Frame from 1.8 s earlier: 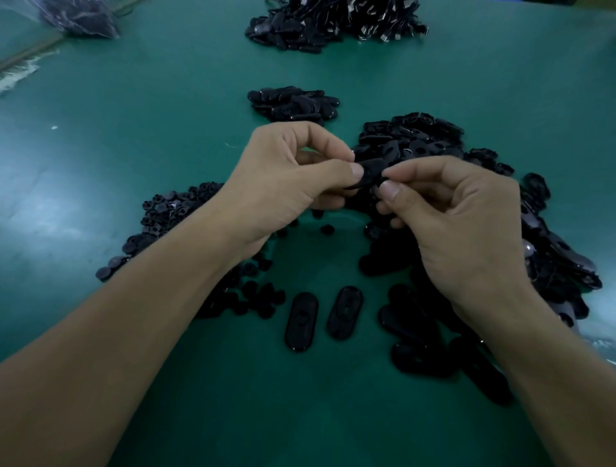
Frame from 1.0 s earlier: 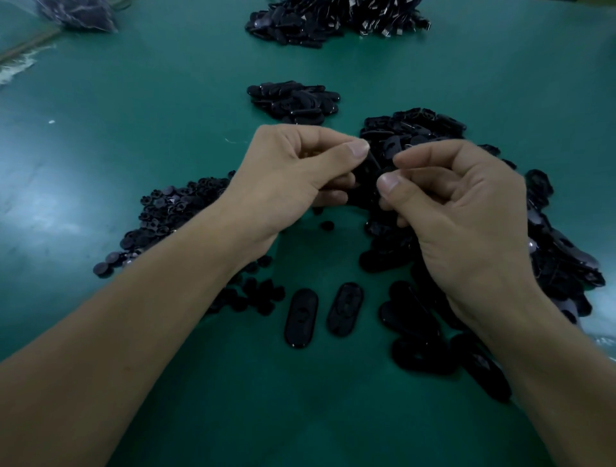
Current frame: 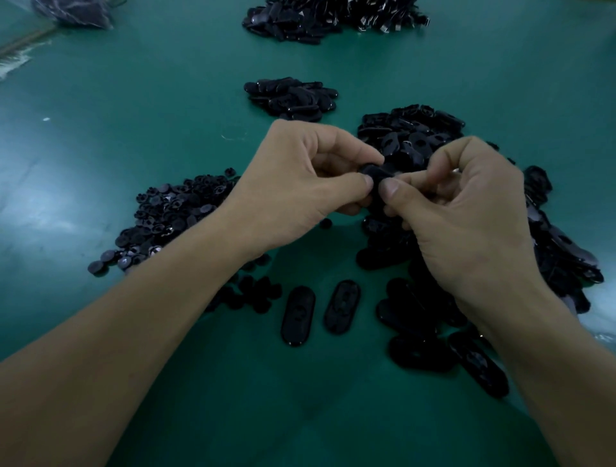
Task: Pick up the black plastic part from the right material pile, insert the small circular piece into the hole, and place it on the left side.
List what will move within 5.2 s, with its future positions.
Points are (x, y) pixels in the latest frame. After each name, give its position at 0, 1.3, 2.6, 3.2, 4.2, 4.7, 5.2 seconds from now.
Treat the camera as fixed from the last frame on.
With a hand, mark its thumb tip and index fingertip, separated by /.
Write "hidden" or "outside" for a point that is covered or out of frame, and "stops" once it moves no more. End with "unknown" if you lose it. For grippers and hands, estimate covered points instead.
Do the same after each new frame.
black oval plastic part: (378, 178) (371, 167) (347, 150) (294, 106) stops
black oval plastic part: hidden hidden hidden (329, 151) (324, 169) (352, 140) (385, 162)
left hand: (362, 185)/(376, 169) (368, 180)/(367, 154) (345, 155)/(337, 144) (291, 101)/(277, 94) (350, 172)/(328, 177) (338, 134)/(333, 140) (360, 170)/(367, 155)
right hand: (382, 183)/(424, 175) (378, 173)/(385, 160) (383, 183)/(381, 156) (379, 198)/(372, 202) (348, 249)/(355, 216) (377, 187)/(399, 133) (402, 163)/(412, 144)

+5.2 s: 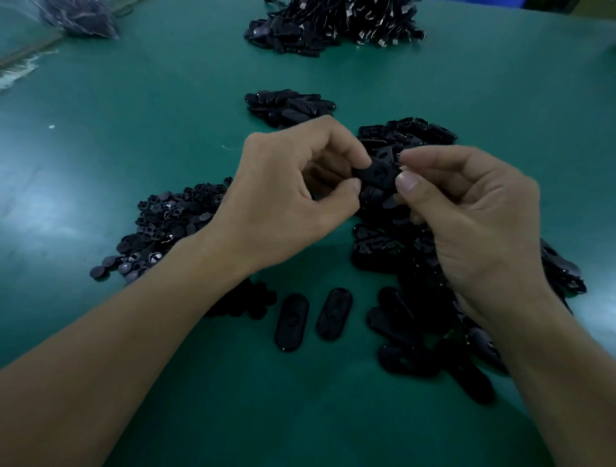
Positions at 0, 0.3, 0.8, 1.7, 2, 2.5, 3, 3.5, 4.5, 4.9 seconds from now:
black oval plastic part: (376, 175) (376, 176) (326, 156) (354, 170) (363, 175) (373, 184) (370, 199) (352, 196) (366, 181) (366, 183)
left hand: (354, 182)/(360, 169) (355, 167)/(363, 154) (338, 151)/(335, 146) (347, 173)/(339, 159) (354, 188)/(351, 166) (364, 199)/(363, 180) (359, 209)/(364, 191) (350, 199)/(356, 185) (366, 196)/(367, 170) (364, 195)/(365, 172)
right hand: (394, 176)/(402, 159) (392, 178)/(400, 165) (348, 213)/(344, 193) (385, 182)/(376, 185) (377, 181)/(370, 168) (378, 189)/(416, 186) (375, 202)/(402, 210) (361, 204)/(373, 203) (371, 188)/(378, 178) (371, 191)/(377, 183)

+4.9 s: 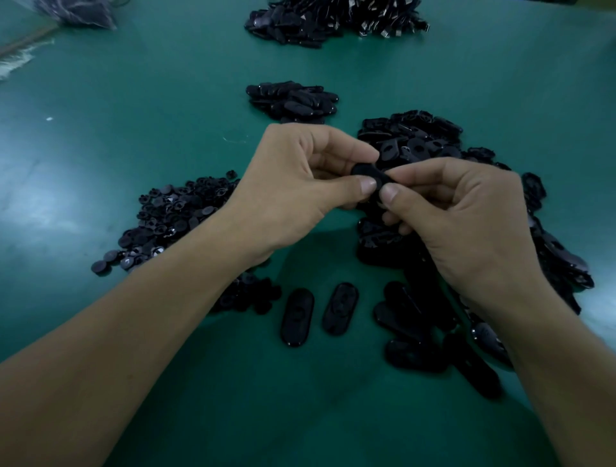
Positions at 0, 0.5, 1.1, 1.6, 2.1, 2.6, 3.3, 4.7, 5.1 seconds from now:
black oval plastic part: (372, 177) (375, 185) (362, 170) (295, 114) hidden hidden hidden hidden hidden
black oval plastic part: hidden hidden hidden (362, 171) (362, 171) (359, 167) (314, 127) (329, 147) (330, 153)
small black circular piece: hidden hidden hidden (315, 210) (315, 210) hidden hidden (321, 218) (325, 235)
left hand: (369, 190)/(371, 166) (373, 199)/(379, 178) (356, 173)/(355, 155) (286, 116)/(271, 92) (364, 130)/(340, 144) (373, 163)/(355, 168) (317, 127)/(316, 140) (319, 127)/(321, 145) (319, 138)/(319, 140)
right hand: (377, 185)/(384, 177) (378, 194)/(390, 189) (381, 190)/(377, 162) (367, 219)/(373, 187) (366, 214)/(369, 202) (368, 211)/(370, 203) (327, 228)/(317, 212) (328, 228)/(310, 208) (331, 231)/(316, 228)

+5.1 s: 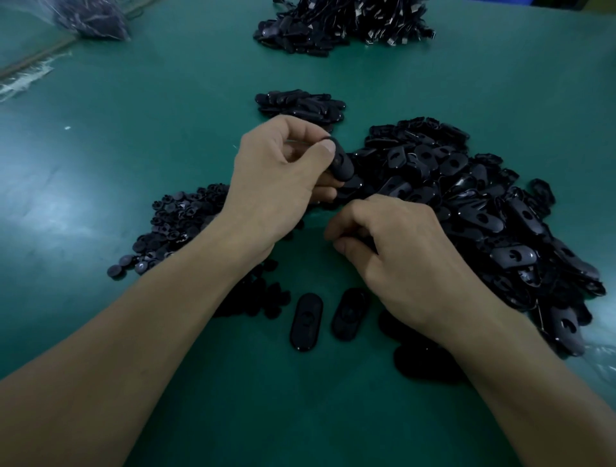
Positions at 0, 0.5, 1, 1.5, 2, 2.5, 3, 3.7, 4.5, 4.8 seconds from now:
black oval plastic part: (338, 159) (337, 158) (378, 174) (380, 176) (384, 183) (359, 180) (374, 176) (377, 184) (371, 188) (334, 145)
small black circular piece: (332, 240) (332, 239) (391, 180) hidden hidden hidden hidden hidden hidden hidden
left hand: (327, 145)/(327, 147) (327, 150)/(335, 142) (364, 181)/(363, 169) (367, 183)/(372, 169) (376, 198)/(380, 179) (363, 188)/(371, 174) (370, 190)/(373, 171) (374, 194)/(381, 174) (366, 188)/(373, 175) (326, 144)/(321, 129)
right hand: (338, 235)/(323, 233) (332, 236)/(324, 236) (393, 180)/(433, 180) (391, 177)/(436, 180) (392, 187)/(431, 199) (380, 188)/(391, 191) (374, 186)/(384, 170) (379, 192)/(392, 185) (387, 192)/(382, 177) (384, 204)/(380, 187)

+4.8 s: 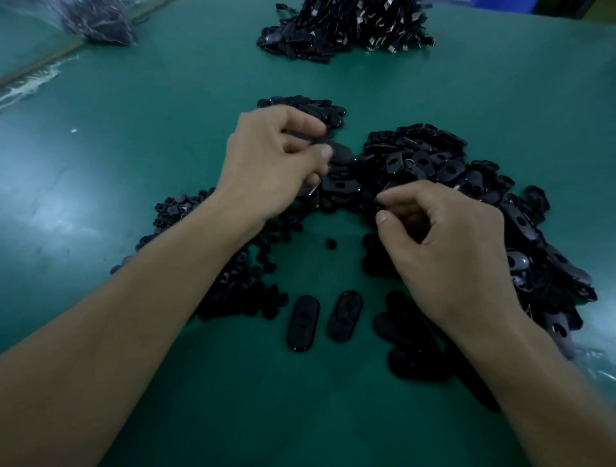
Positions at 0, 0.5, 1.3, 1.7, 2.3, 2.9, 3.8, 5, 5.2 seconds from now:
black oval plastic part: (333, 152) (300, 134) stops
black oval plastic part: (381, 242) (381, 242) (381, 243) (383, 212) (333, 158) (347, 169) (377, 190) (377, 194) (366, 192)
small black circular piece: (330, 244) (330, 244) (330, 244) (330, 244) (329, 244) (375, 199) hidden hidden hidden
left hand: (325, 150)/(321, 136) (298, 125)/(293, 124) (366, 204)/(360, 210) (379, 174)/(375, 214) (332, 165)/(337, 152) (341, 185)/(342, 166) (367, 207)/(377, 183) (371, 208)/(381, 188) (372, 207)/(373, 177)
right hand: (381, 209)/(377, 193) (342, 233)/(352, 209) (371, 238)/(382, 240) (385, 191)/(397, 198) (319, 250)/(327, 234) (381, 190)/(372, 201) (380, 195)/(415, 191) (384, 200)/(377, 180) (379, 198)/(372, 185)

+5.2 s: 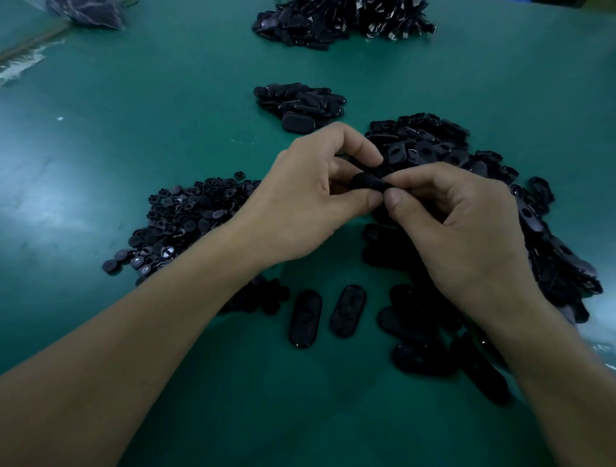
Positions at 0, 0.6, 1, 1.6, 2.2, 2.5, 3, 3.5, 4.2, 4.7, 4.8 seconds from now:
black oval plastic part: (372, 183) (378, 182) (381, 184) (379, 186) (308, 121) (298, 112) (304, 125) (304, 125) (304, 125) hidden hidden
black oval plastic part: (386, 255) (386, 255) (386, 255) (386, 255) (386, 255) (386, 255) (402, 227) (383, 204) (346, 168) (326, 131) (327, 136)
small black circular piece: hidden hidden hidden hidden (299, 220) (299, 220) (299, 220) hidden hidden (303, 229) (309, 236)
left hand: (377, 199)/(378, 168) (372, 198)/(380, 176) (372, 195)/(382, 173) (375, 199)/(381, 181) (291, 131)/(291, 115) (278, 116)/(275, 108) (286, 112)/(286, 97) (370, 174)/(352, 211) (342, 157)/(338, 176) (317, 130)/(312, 142) (322, 133)/(313, 147)
right hand: (384, 189)/(378, 176) (382, 188)/(388, 184) (383, 192)/(389, 184) (383, 193)/(391, 192) (375, 222)/(382, 217) (364, 255)/(372, 233) (365, 220)/(372, 223) (373, 206)/(361, 175) (348, 214)/(353, 208) (312, 240)/(302, 219) (313, 243)/(317, 233)

